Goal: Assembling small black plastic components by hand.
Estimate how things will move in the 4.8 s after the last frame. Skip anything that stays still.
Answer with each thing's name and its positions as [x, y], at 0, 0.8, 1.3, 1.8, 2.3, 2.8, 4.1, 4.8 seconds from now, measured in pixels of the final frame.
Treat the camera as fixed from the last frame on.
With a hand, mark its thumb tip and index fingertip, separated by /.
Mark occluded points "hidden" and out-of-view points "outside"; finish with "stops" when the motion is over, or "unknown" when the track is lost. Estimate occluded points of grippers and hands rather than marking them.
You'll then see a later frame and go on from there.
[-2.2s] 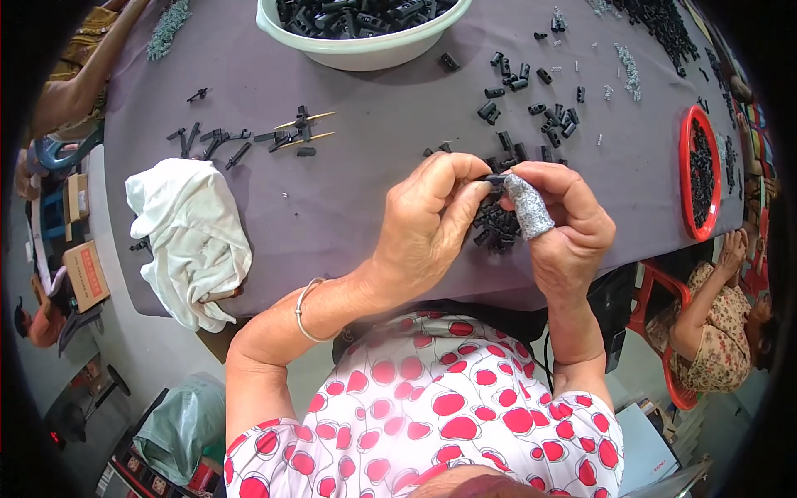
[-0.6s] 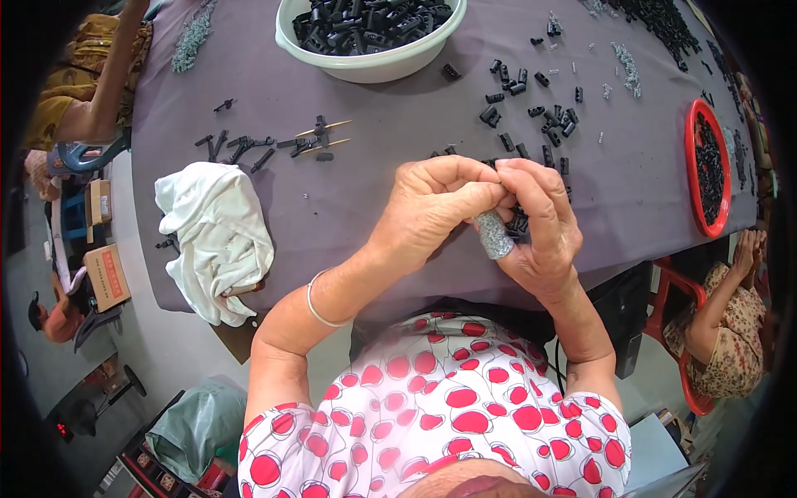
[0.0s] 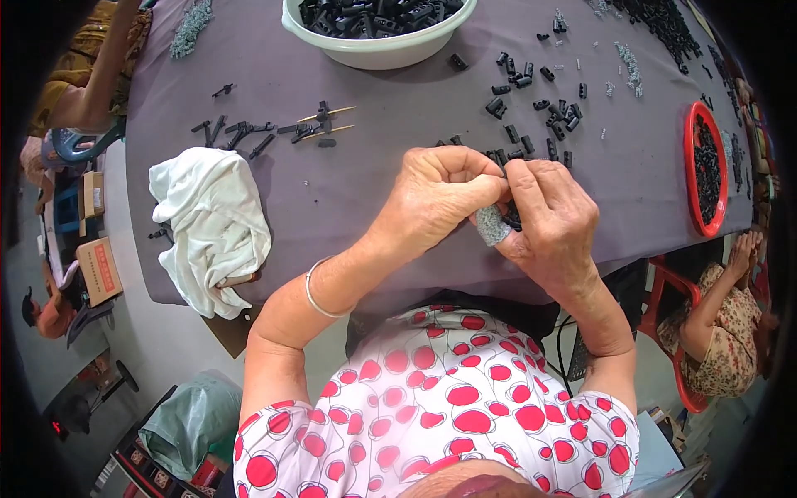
black plastic tube connector: [506, 178] [496, 180] [497, 192] [424, 77] hidden hidden hidden hidden
left hand: [499, 180]/[501, 185] [485, 171]/[485, 175] [491, 207]/[485, 200] [418, 101]/[409, 81] [396, 85]/[394, 56] [433, 219]/[440, 202] [459, 175]/[463, 148] [453, 165]/[453, 147]
right hand: [492, 200]/[511, 160] [502, 194]/[524, 177] [553, 196]/[560, 157] [552, 172]/[551, 148] [612, 174]/[615, 148] [548, 174]/[542, 160] [552, 172]/[547, 153] [537, 156]/[533, 136]

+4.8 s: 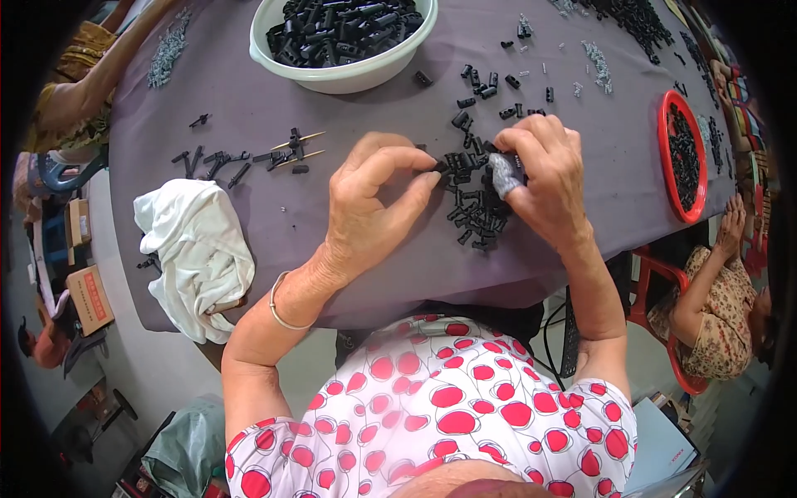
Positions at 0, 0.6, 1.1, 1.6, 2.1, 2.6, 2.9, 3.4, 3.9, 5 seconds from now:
black plastic tube connector: [441, 167] [464, 210] [451, 216] [450, 199] [466, 206] [474, 208] [461, 222] [457, 232] [464, 231] [467, 204]
small black plastic insert: hidden hidden hidden hidden hidden hidden hidden hidden [519, 110] [484, 204]
left hand: [423, 180]/[421, 163] [458, 220]/[455, 211] [443, 219]/[444, 214] [437, 204]/[441, 195] [454, 216]/[460, 204] [461, 212]/[468, 203] [445, 224]/[456, 220] [440, 231]/[451, 229] [451, 232]/[458, 230] [454, 206]/[463, 204]
right hand: [506, 163]/[501, 144] [483, 227]/[484, 209] [531, 202]/[537, 183] [528, 181]/[523, 161] [505, 228]/[503, 209] [507, 225]/[500, 199] [549, 198]/[550, 177] [558, 139]/[553, 114] [528, 122]/[515, 103] [502, 223]/[497, 199]

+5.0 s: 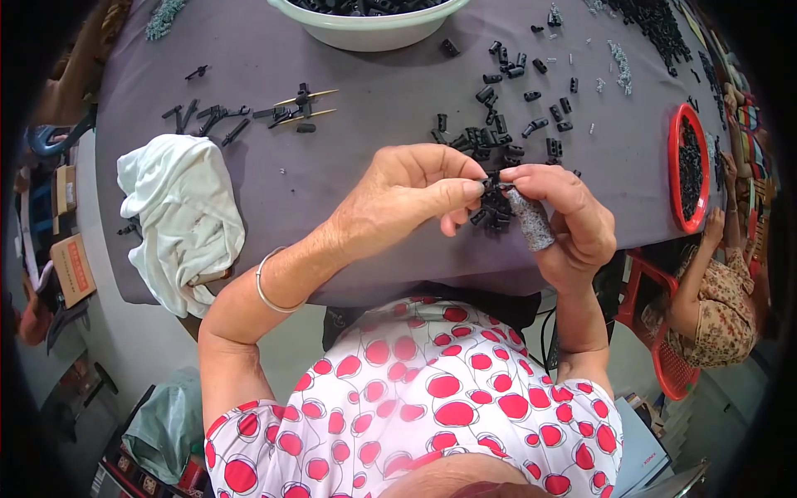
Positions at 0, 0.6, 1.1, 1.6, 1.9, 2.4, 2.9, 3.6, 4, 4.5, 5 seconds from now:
black plastic tube connector: [486, 184] [484, 185] [475, 176] [488, 176] [488, 179] [488, 173] [485, 172] [479, 183] [485, 200] [487, 204] [482, 215]
small black plastic insert: [506, 187] [501, 186] [485, 176] hidden hidden hidden hidden hidden hidden hidden hidden
left hand: [474, 185]/[480, 185] [477, 192]/[478, 182] [469, 183]/[473, 178] [465, 176]/[482, 168] [458, 179]/[480, 172] [468, 178]/[483, 171] [470, 173]/[476, 170] [461, 170]/[472, 183] [470, 189]/[475, 201] [476, 212]/[479, 214] [469, 209]/[474, 217]
right hand: [520, 209]/[522, 183] [519, 206]/[516, 179] [500, 195]/[497, 175] [477, 200]/[505, 163] [472, 194]/[500, 160] [464, 187]/[494, 161] [467, 192]/[489, 144] [482, 199]/[510, 166] [471, 211]/[502, 185] [460, 218]/[494, 186] [468, 225]/[488, 207]

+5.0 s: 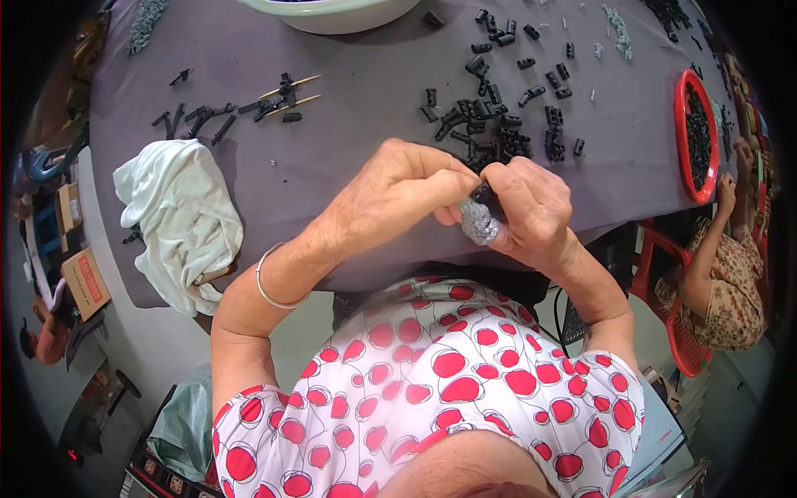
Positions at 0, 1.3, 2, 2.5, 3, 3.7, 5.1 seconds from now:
black plastic tube connector: [481, 189] [484, 189] [470, 200] outside hidden hidden hidden
left hand: [466, 184]/[473, 192] [460, 161]/[476, 184] [469, 197]/[466, 197] outside [488, 145]/[493, 135] [468, 173]/[469, 165] [466, 169]/[468, 162]
right hand: [468, 200]/[487, 180] [478, 205]/[497, 175] [549, 173]/[571, 138] [581, 159]/[592, 136] [558, 173]/[576, 151] [587, 136]/[600, 121] [592, 93]/[591, 86]

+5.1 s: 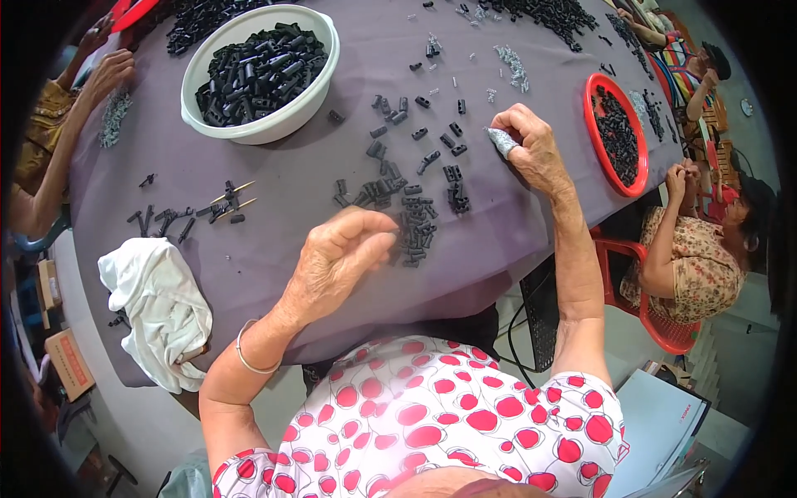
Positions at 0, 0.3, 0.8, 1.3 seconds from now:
black plastic tube connector: [398, 233] [406, 222] [413, 233] [418, 252]
tiny metal spring: [488, 129] [450, 199] [417, 233] hidden
left hand: [385, 238]/[388, 231] [395, 231]/[400, 223] [402, 241]/[401, 228] [409, 255]/[413, 251]
right hand: [497, 135]/[495, 129] [462, 202]/[464, 194] [435, 239]/[431, 224] [473, 183]/[461, 163]

